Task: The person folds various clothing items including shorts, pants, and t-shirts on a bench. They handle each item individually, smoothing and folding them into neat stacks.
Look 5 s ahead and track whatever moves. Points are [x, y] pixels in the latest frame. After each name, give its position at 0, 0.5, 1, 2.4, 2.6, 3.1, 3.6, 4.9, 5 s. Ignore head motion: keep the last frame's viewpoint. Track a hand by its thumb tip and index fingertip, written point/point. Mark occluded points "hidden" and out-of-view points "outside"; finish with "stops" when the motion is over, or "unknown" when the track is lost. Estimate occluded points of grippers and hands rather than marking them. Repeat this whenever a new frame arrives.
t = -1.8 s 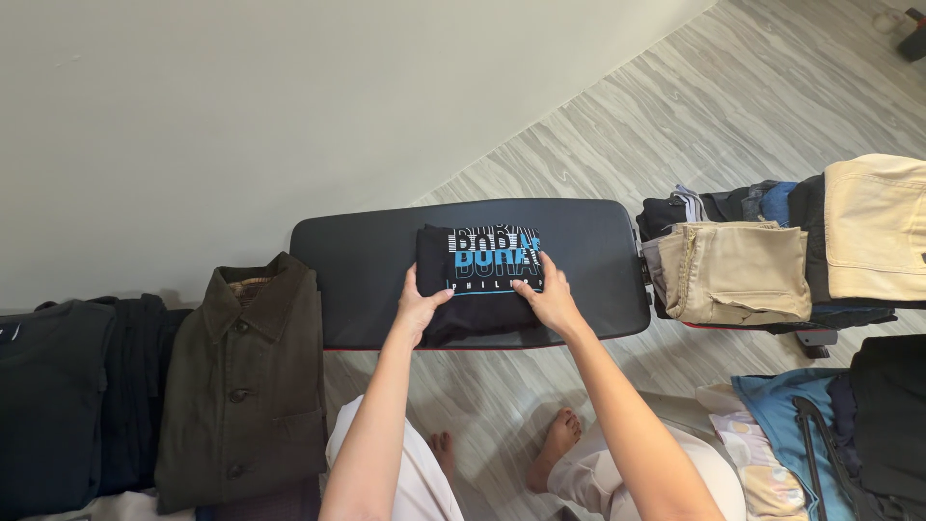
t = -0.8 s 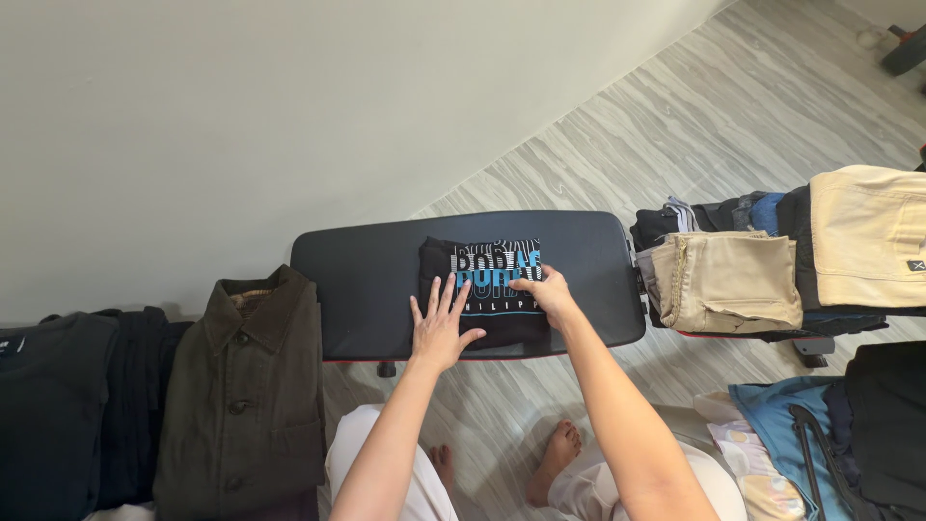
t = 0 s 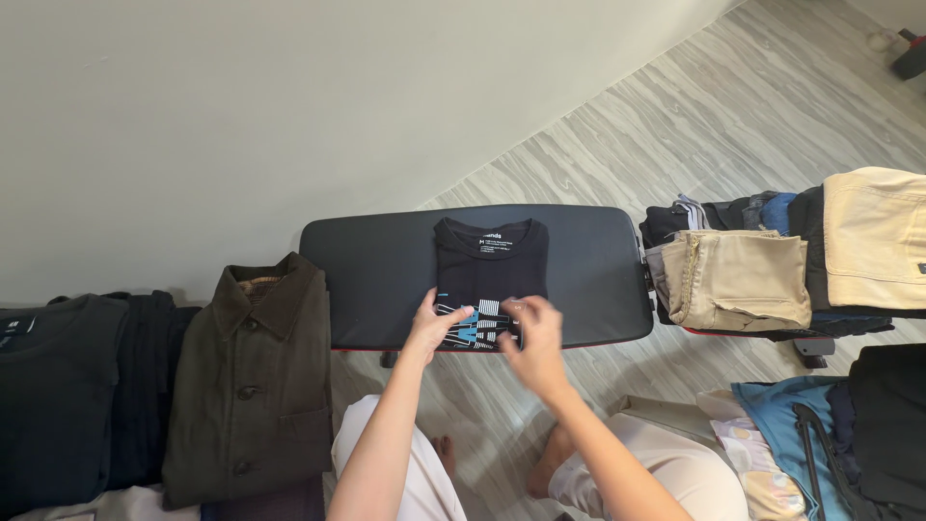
black t-shirt with blue and white print: [491, 284] [479, 306] [192, 367] [99, 397] [73, 403] stops
black Vans t-shirt: [891, 423] [891, 423] [891, 423] [891, 423] [891, 423] [891, 423] [891, 423] outside outside
left hand: [470, 310]/[440, 288] [462, 328]/[450, 286] [156, 419]/[131, 353] [140, 408]/[69, 386] [156, 411]/[90, 381] [455, 355]/[455, 315] [630, 410]/[644, 371] [722, 471]/[742, 436] [722, 471]/[742, 436]
right hand: [505, 340]/[510, 306] [513, 307]/[506, 308] [245, 367]/[256, 311] [181, 385]/[214, 310] [194, 386]/[226, 310] [501, 324]/[535, 271] [781, 421]/[816, 392] outside outside

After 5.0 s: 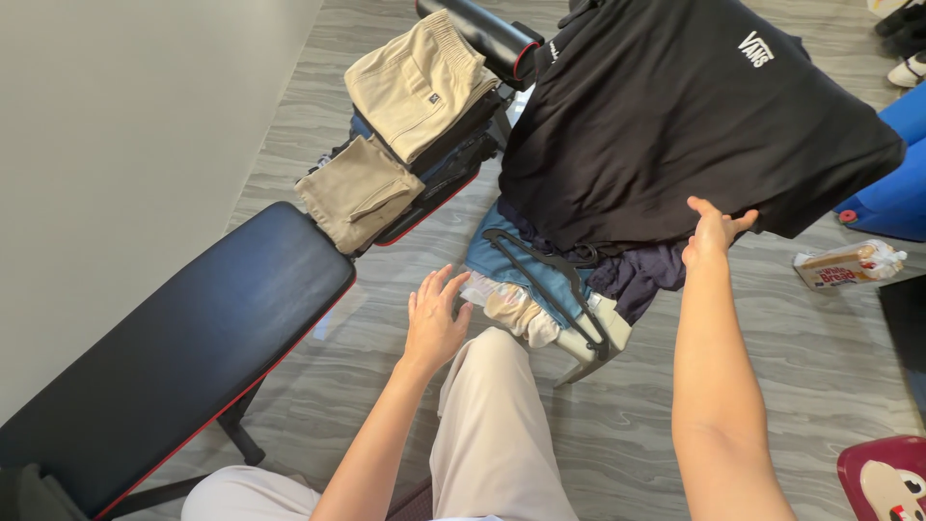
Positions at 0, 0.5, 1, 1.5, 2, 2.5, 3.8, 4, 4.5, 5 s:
black Vans t-shirt: [687, 123] [688, 124] [630, 125] [497, 250] [422, 223] [297, 417] [300, 386] [327, 383] [312, 388] [112, 365]
white clothes hanger: hidden hidden [731, 143] [539, 239] [485, 158] [252, 328] [406, 245] [442, 209] [549, 200] [578, 254]
left hand: [468, 308]/[465, 275] [474, 304]/[473, 273] [509, 260]/[505, 243] [483, 250]/[484, 240] [437, 300]/[440, 280] [300, 353]/[239, 323] [283, 309]/[297, 314] [362, 352]/[343, 326] [333, 310]/[333, 301] [123, 300]/[122, 289]
right hand: [692, 205]/[752, 216] [807, 159]/[799, 142] [596, 228]/[581, 226] [564, 269]/[547, 259] [480, 215]/[471, 191] [361, 295]/[346, 270] [473, 178]/[472, 196] [499, 173]/[495, 191] [615, 150]/[606, 172] [596, 214]/[636, 202]

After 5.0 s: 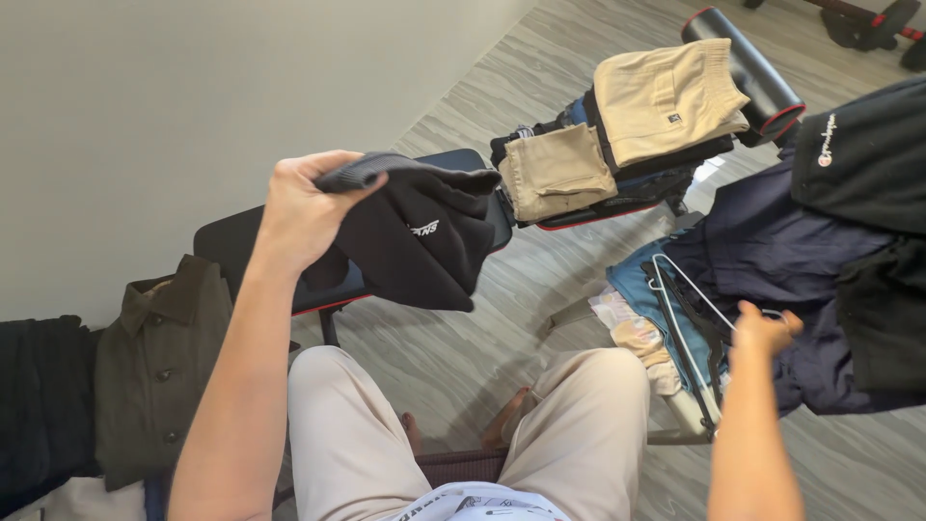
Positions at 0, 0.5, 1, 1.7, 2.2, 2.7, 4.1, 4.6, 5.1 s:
black Vans t-shirt: [412, 232] [412, 267] [412, 265] [436, 262] [437, 225] [416, 103] [404, 238] [316, 135] [387, 243]
white clothes hanger: [702, 326] [736, 320] stops
left hand: [382, 179]/[379, 169] [359, 228]/[358, 200] [312, 220]/[305, 207] [319, 243]/[296, 212] [262, 172]/[266, 162] [115, 8]/[152, 7] [297, 324]/[299, 314] [144, 187]/[135, 179] [265, 345]/[268, 341]
right hand: [739, 297]/[789, 305] [505, 206]/[498, 197] [518, 214]/[534, 205] [545, 224]/[555, 217] [588, 142]/[585, 139] [515, 141]/[511, 108] [539, 252]/[535, 244] [539, 113]/[533, 102] [550, 260]/[543, 247]

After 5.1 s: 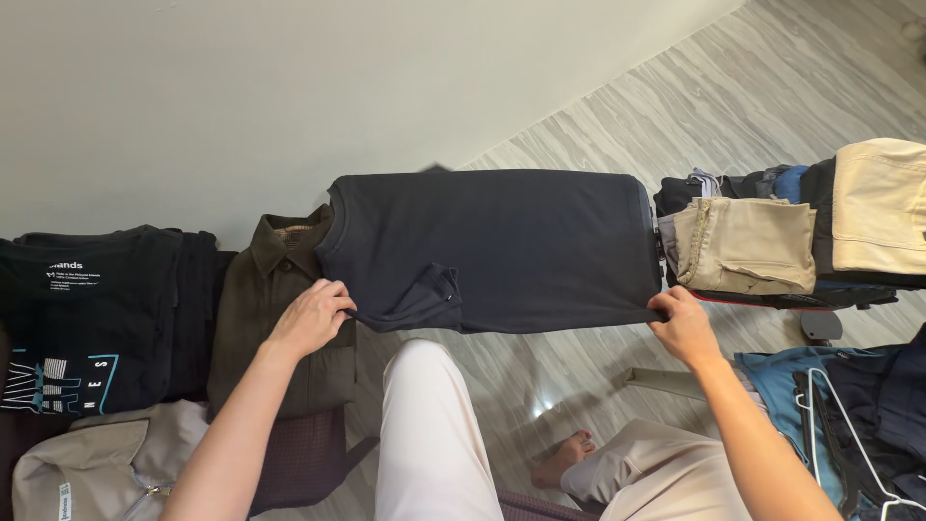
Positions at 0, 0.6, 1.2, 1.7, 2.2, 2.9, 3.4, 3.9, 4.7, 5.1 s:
black Vans t-shirt: [495, 249] [517, 208] [528, 209] [501, 226] [494, 225] [492, 231] [489, 236] [493, 217] [493, 231] [512, 231]
left hand: [348, 313]/[350, 309] [383, 233]/[372, 232] [402, 180]/[389, 177] [344, 264]/[345, 252] [340, 239]/[332, 243] [340, 257]/[321, 259] [339, 299]/[320, 294] [324, 220]/[319, 227] [339, 273]/[321, 273] [408, 185]/[412, 176]
right hand: [654, 321]/[651, 306] [669, 232]/[665, 226] [654, 254]/[648, 250] [658, 237]/[659, 238] [649, 246]/[655, 238] [638, 251]/[660, 250] [639, 270]/[657, 266] [658, 231]/[682, 220] [633, 263]/[638, 253] [479, 196]/[483, 171]

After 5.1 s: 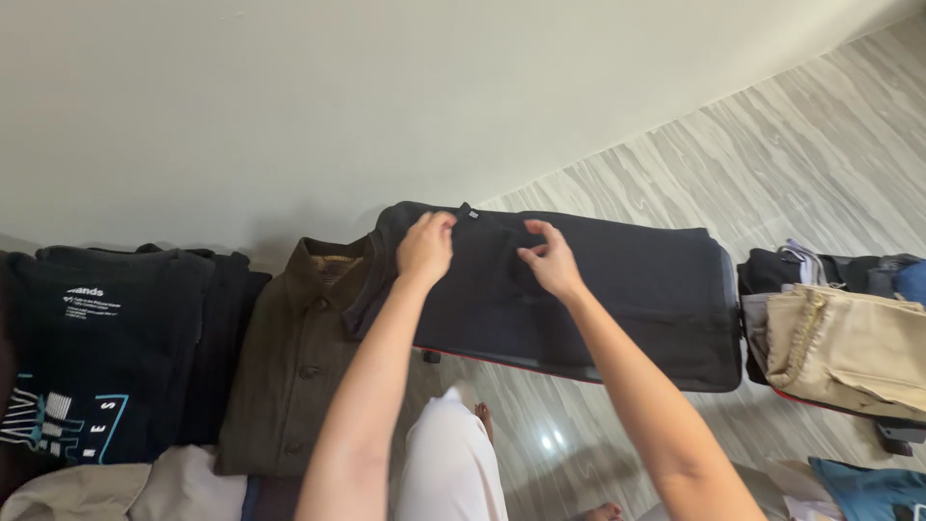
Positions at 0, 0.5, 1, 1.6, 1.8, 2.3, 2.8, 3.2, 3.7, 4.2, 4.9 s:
black Vans t-shirt: [557, 297] [555, 295] [551, 295] [548, 297] [554, 296] [539, 293] [542, 293] [534, 292] [540, 306] [532, 301] [562, 300]
left hand: [445, 234]/[451, 225] [462, 210]/[461, 198] [452, 244]/[443, 237] [448, 305]/[430, 263] [450, 305]/[418, 254] [412, 201]/[385, 208] [413, 189]/[407, 183] [386, 239]/[393, 239] [411, 266]/[409, 259] [368, 228]/[376, 224] [408, 211]/[410, 208]
right hand: [522, 253]/[529, 224] [507, 247]/[519, 230] [510, 264]/[516, 261] [502, 295]/[503, 280] [508, 304]/[511, 281] [664, 240]/[693, 227] [678, 234]/[693, 210] [722, 297]/[710, 284] [735, 327]/[731, 319] [713, 307]/[714, 277] [664, 278]/[662, 251]

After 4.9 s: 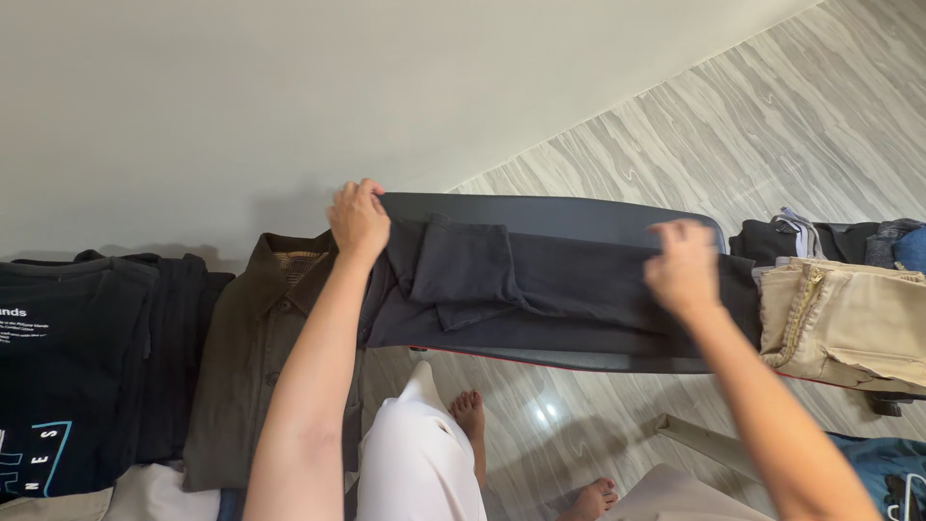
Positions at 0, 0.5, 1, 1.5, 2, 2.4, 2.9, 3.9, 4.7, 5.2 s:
black Vans t-shirt: [550, 289] [558, 297] [557, 298] [542, 298] [523, 296] [524, 296] [492, 296] [535, 298] [526, 299] [515, 306]
left hand: [379, 200]/[382, 197] [440, 247]/[427, 248] [455, 267]/[444, 242] [511, 296]/[502, 254] [505, 303]/[494, 256] [515, 306]/[509, 260] [587, 312]/[557, 273] [549, 270]/[572, 283] [514, 332]/[481, 268] [483, 310]/[479, 293]
right hand: [657, 260]/[655, 232] [509, 267]/[524, 247] [533, 290]/[546, 267] [693, 311]/[734, 297] [673, 314]/[716, 305] [682, 312]/[709, 301] [615, 310]/[644, 283] [571, 339]/[583, 282] [558, 300]/[586, 265] [525, 326]/[533, 287]

